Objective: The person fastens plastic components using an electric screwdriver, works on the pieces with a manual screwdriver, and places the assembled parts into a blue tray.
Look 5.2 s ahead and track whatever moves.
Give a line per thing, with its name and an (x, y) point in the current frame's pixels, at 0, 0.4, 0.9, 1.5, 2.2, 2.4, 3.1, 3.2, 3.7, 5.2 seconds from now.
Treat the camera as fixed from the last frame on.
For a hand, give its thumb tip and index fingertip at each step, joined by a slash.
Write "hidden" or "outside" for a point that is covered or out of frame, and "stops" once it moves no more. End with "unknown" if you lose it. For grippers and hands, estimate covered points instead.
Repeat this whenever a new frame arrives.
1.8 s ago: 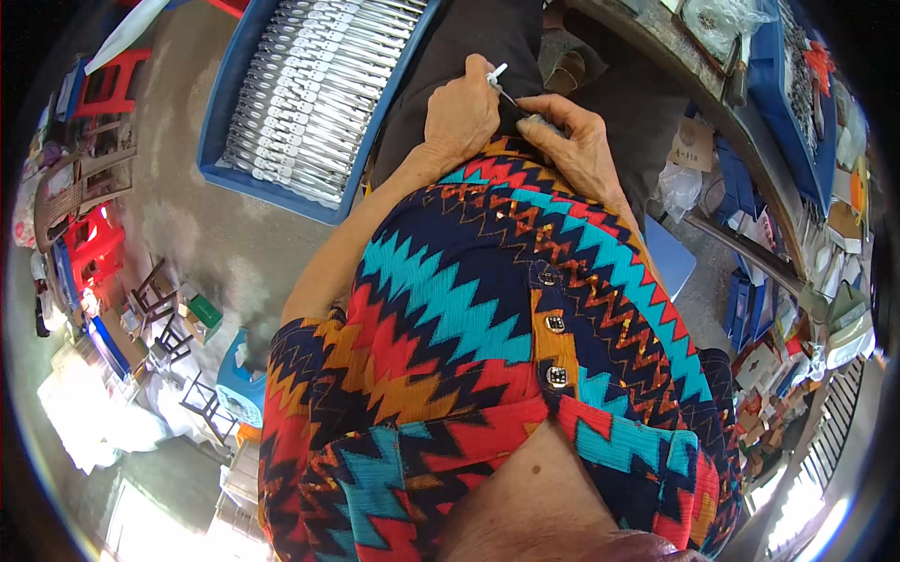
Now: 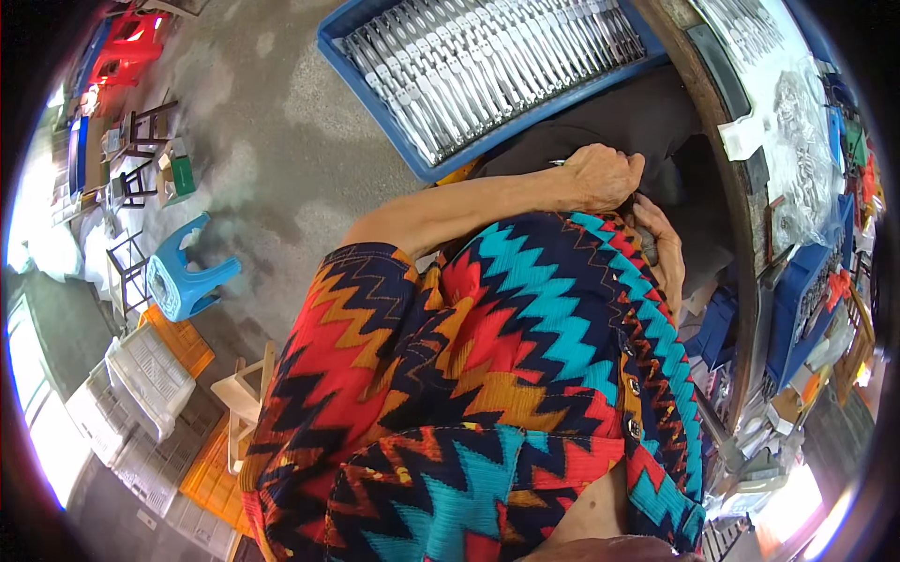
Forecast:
manual screwdriver with grey handle: (644, 236) (643, 222) (635, 229) (638, 229) (638, 210) (635, 209) (637, 211) (634, 194) (626, 196) (637, 212)
left hand: (622, 191)/(621, 168) (620, 190)/(622, 171) (615, 192)/(616, 169) (616, 184)/(620, 165) (617, 159)/(617, 145) (614, 161)/(614, 146) (614, 167)/(617, 150) (615, 168)/(618, 151) (611, 169)/(612, 156) (619, 169)/(616, 153)
right hand: (636, 212)/(632, 200) (635, 218)/(642, 198) (630, 207)/(628, 196) (641, 209)/(627, 192) (634, 217)/(636, 198) (627, 220)/(630, 200) stops

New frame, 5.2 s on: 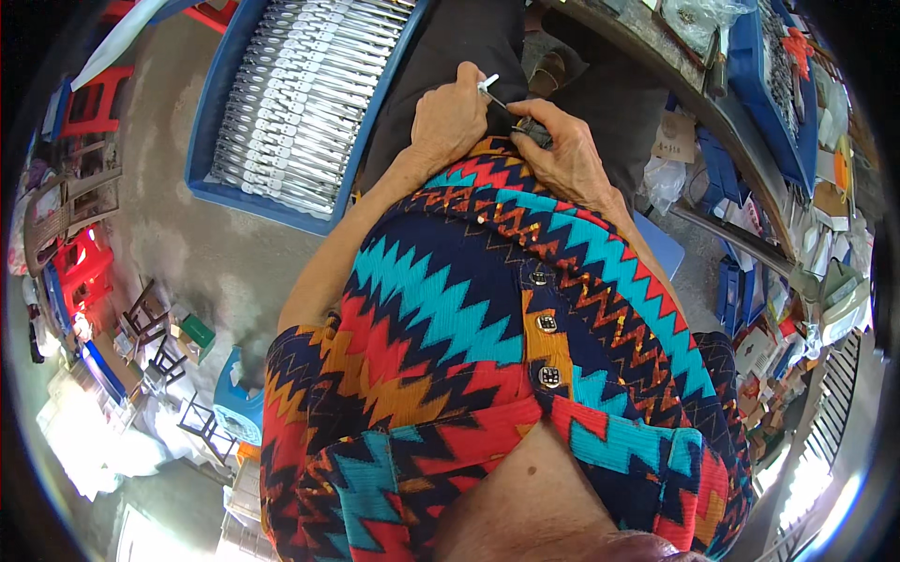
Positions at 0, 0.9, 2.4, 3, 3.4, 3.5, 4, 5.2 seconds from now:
manual screwdriver with grey handle: (522, 122) (502, 115) (531, 119) (532, 125) (536, 126) (536, 128) (533, 128) (542, 125)
silver and white plastic part: (484, 86) (488, 94) (371, 18) outside outside outside hidden hidden
left hand: (486, 93)/(474, 81) (488, 104)/(477, 92) (377, 6)/(376, 3) outside outside outside outside outside
right hand: (517, 138)/(515, 113) (518, 145)/(513, 125) (530, 124)/(525, 114) (532, 122)/(525, 117) (534, 122)/(525, 117) stops

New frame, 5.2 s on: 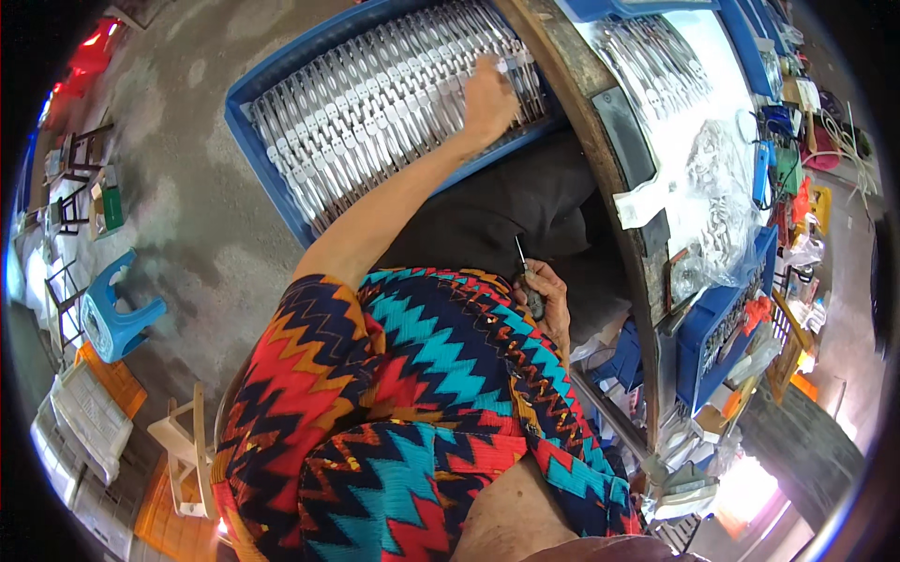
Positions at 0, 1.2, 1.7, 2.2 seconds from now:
silver and white plastic part: hidden hidden (668, 90) (647, 138)
left hand: (508, 94)/(494, 67) (664, 90)/(668, 89) (673, 95)/(690, 92) (637, 129)/(656, 141)

